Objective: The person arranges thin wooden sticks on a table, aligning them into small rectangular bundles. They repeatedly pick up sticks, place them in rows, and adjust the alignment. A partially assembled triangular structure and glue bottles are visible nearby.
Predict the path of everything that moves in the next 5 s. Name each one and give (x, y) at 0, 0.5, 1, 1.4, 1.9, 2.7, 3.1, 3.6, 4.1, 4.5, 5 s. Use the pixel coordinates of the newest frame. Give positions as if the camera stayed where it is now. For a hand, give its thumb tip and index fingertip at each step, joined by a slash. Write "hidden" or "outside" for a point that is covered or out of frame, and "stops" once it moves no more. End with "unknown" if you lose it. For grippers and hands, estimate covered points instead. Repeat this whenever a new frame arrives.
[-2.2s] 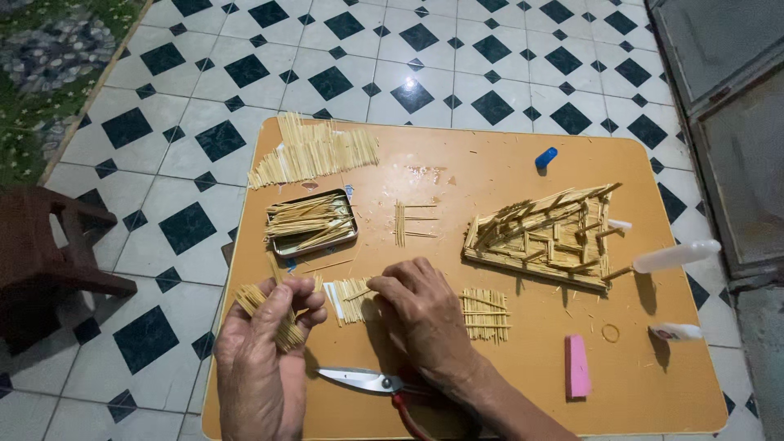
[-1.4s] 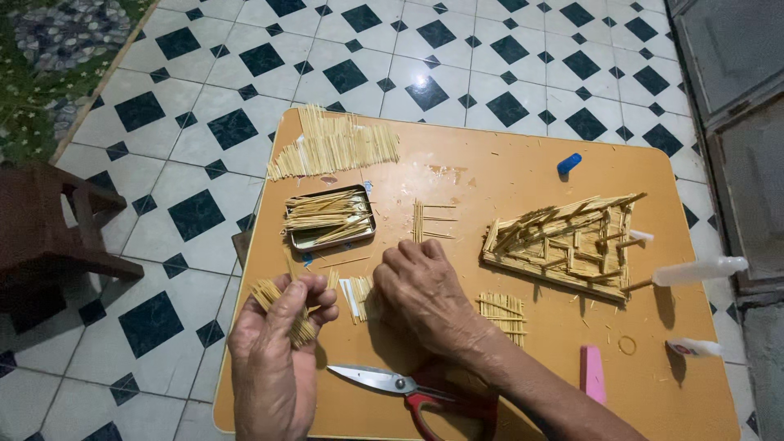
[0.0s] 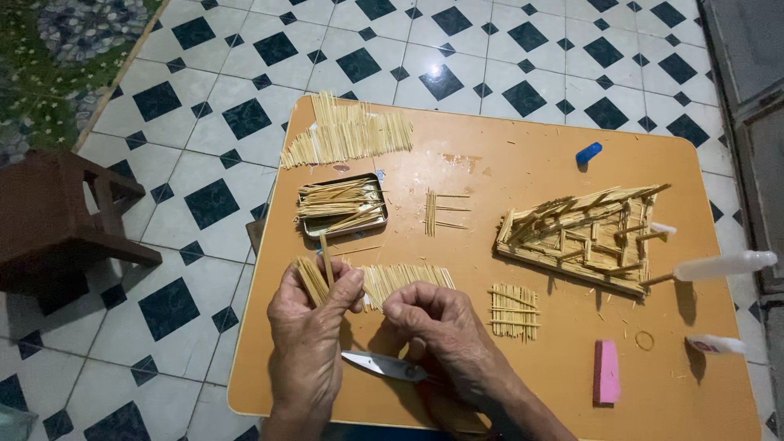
thick bundle of wooden sticks: (314, 283) (319, 292) (298, 291) (300, 283) (313, 280) (332, 292) (336, 290) (338, 294) (337, 293) (327, 299) (333, 320)
left hand: (361, 271)/(339, 267) (365, 288)/(348, 281) (338, 270)/(335, 284) (318, 274)/(329, 274) (329, 274)/(324, 276) (346, 289)/(346, 281) (346, 294)/(343, 287) (347, 296)/(342, 289) (346, 297)/(337, 291) (338, 296)/(329, 294) (352, 314)/(335, 320)
right hand: (386, 306)/(389, 315) (381, 313)/(404, 339) (370, 316)/(379, 337) (366, 297)/(378, 326) (363, 300)/(381, 327) (362, 293)/(379, 333) (365, 296)/(380, 330) (373, 294)/(370, 321) (375, 302)/(372, 325) (375, 303)/(368, 328) (376, 325)/(369, 333)

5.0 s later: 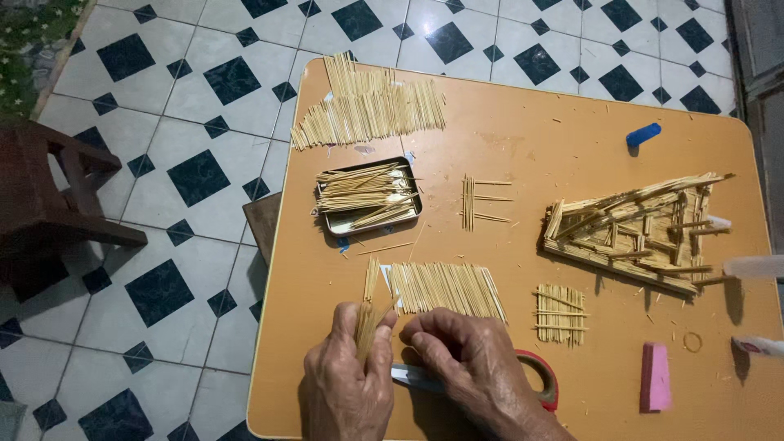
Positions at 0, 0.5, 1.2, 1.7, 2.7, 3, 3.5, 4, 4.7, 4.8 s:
thick bundle of wooden sticks: (366, 331) (368, 330) (355, 330) (352, 331) (349, 331) (350, 331) (341, 345) (330, 351) stops
left hand: (389, 323)/(369, 330) (391, 325)/(375, 327) (372, 322)/(362, 325) (371, 320)/(356, 330) (368, 323)/(374, 318) (373, 322)/(375, 319) (367, 336)/(382, 335) (356, 341)/(371, 344) stops
right hand: (417, 336)/(407, 343) (422, 335)/(411, 337) (407, 321)/(398, 298) (423, 297)/(402, 297) (417, 308)/(404, 296) (419, 305)/(398, 296) (418, 281)/(389, 292) (399, 297)/(392, 312) (411, 321)/(394, 301) (411, 319)/(391, 302)

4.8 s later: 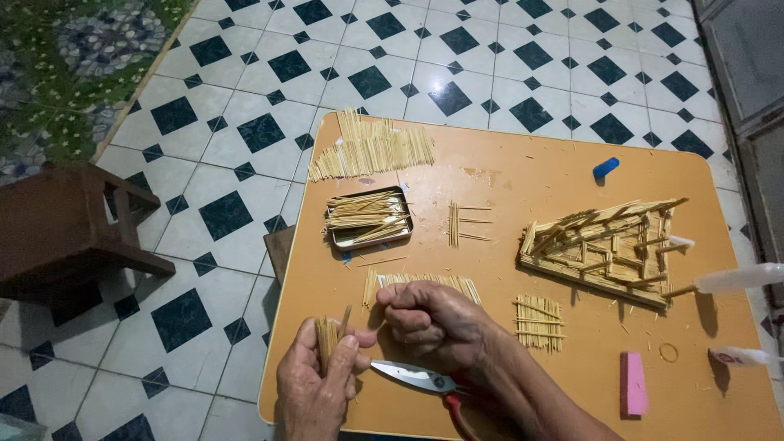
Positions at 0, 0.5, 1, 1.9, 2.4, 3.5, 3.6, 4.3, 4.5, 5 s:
thick bundle of wooden sticks: (328, 343) (328, 341) (356, 322) (477, 271) (480, 276) (437, 261) (433, 250) (443, 231) (449, 232) (447, 220)
left hand: (350, 331)/(365, 339) (350, 331)/(357, 340) (378, 317)/(382, 316) (509, 272)/(510, 277) (515, 281)/(512, 277) (471, 267)/(465, 256) (465, 258)/(460, 249) (474, 239)/(467, 234) (481, 242)/(476, 228) (481, 237)/(476, 223)
right hand: (400, 316)/(382, 301) (394, 311)/(389, 302) (418, 295)/(408, 302) (619, 260)/(592, 251) (613, 270)/(594, 261) (496, 299)/(499, 304) (490, 296)/(494, 301) (492, 266)/(501, 284) (500, 260)/(513, 282) (503, 249)/(510, 274)

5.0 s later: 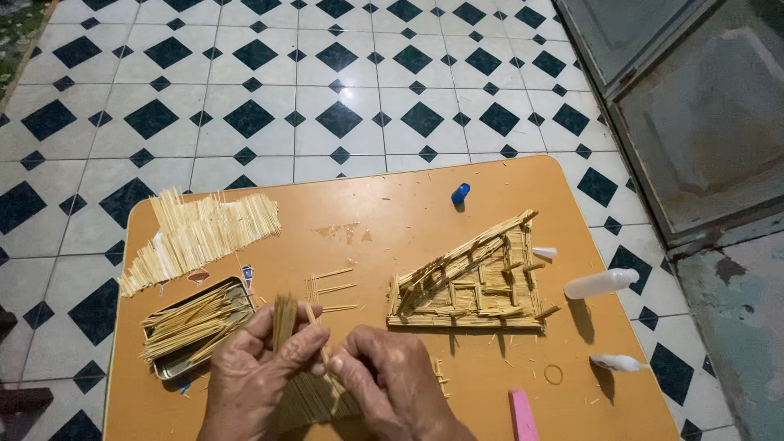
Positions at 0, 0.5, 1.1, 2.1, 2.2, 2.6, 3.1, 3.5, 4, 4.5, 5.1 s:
thick bundle of wooden sticks: (283, 322) (269, 330) (282, 338) (275, 352) (277, 352) (280, 351) (273, 349) (271, 343) (280, 336) (103, 379) (90, 389)
left hand: (324, 332)/(322, 310) (312, 334)/(304, 311) (322, 340)/(315, 329) (319, 350)/(307, 348) (319, 351)/(312, 348) (321, 353)/(311, 354) (310, 343)/(306, 350) (306, 338)/(303, 331) (311, 335)/(311, 337) (148, 371)/(146, 337) (141, 371)/(135, 357)
right hand: (335, 356)/(352, 379) (336, 355)/(346, 370) (346, 368)/(357, 387) (321, 390)/(339, 408) (317, 387)/(336, 411) (320, 386)/(335, 412) (328, 370)/(349, 395) (338, 361)/(344, 372) (338, 361)/(338, 385) (255, 305)/(253, 304) (261, 315)/(261, 314)

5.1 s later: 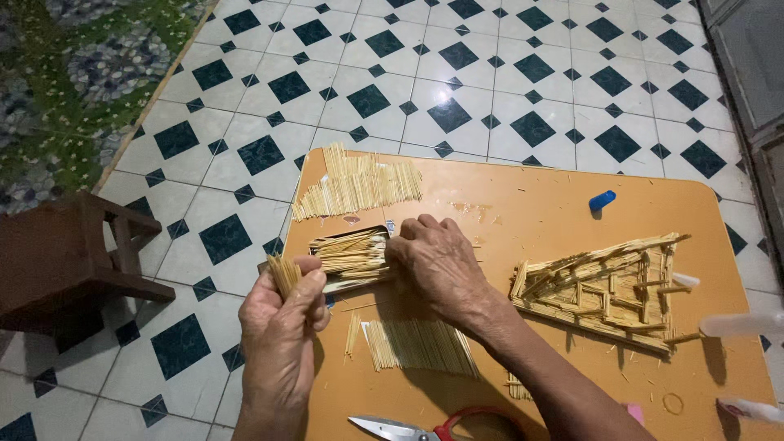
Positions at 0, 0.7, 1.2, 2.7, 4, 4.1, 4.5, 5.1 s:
thick bundle of wooden sticks: (285, 277) (325, 262) (329, 263) (338, 280) hidden hidden hidden hidden
small bunch of wooden sticks: hidden (363, 253) (364, 258) (377, 267) (420, 255) (420, 255) (423, 255) (423, 275)
left hand: (320, 275)/(316, 263) (358, 259)/(349, 248) (364, 261)/(357, 255) (367, 284)/(362, 261) (370, 271)/(368, 225) (374, 264)/(365, 219) (361, 256)/(355, 215) (431, 294)/(433, 287)
right hand: (398, 262)/(397, 261) (390, 263)/(385, 273) (387, 274)/(386, 282) (392, 288)/(386, 298) (434, 278)/(428, 288) (434, 278)/(428, 286) (436, 279)/(429, 288) (439, 305)/(432, 314)

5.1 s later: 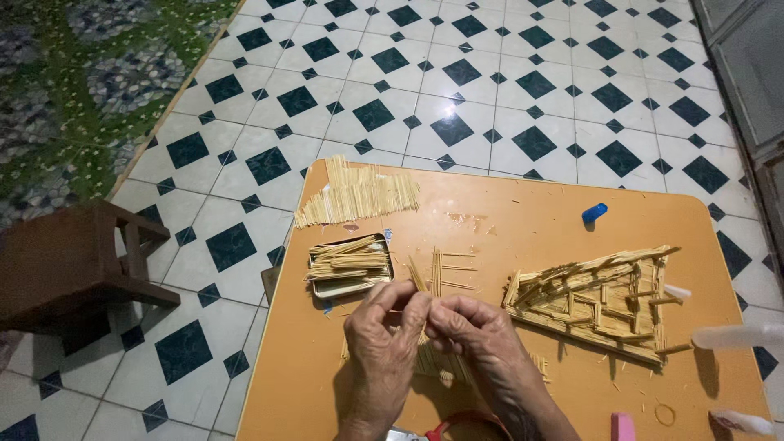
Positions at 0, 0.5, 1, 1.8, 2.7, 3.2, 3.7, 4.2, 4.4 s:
small bunch of wooden sticks: (418, 282) (427, 295) (439, 292) (449, 298) (472, 322) (477, 336) (474, 333) (485, 346) (488, 346)
left hand: (424, 299)/(426, 293) (432, 300)/(448, 305) (446, 317)/(456, 312) (464, 318)/(453, 341) (479, 331)/(465, 357) (482, 344)/(480, 362) (478, 343)/(466, 332) (491, 354)/(481, 351) (494, 359)/(484, 351)
right hand: (432, 310)/(426, 319) (443, 321)/(447, 336) (452, 322)/(463, 350) (469, 327)/(487, 352) (490, 319)/(484, 324) (490, 322)/(495, 341) (487, 330)/(498, 348) (498, 335)/(499, 359) (502, 343)/(507, 363)

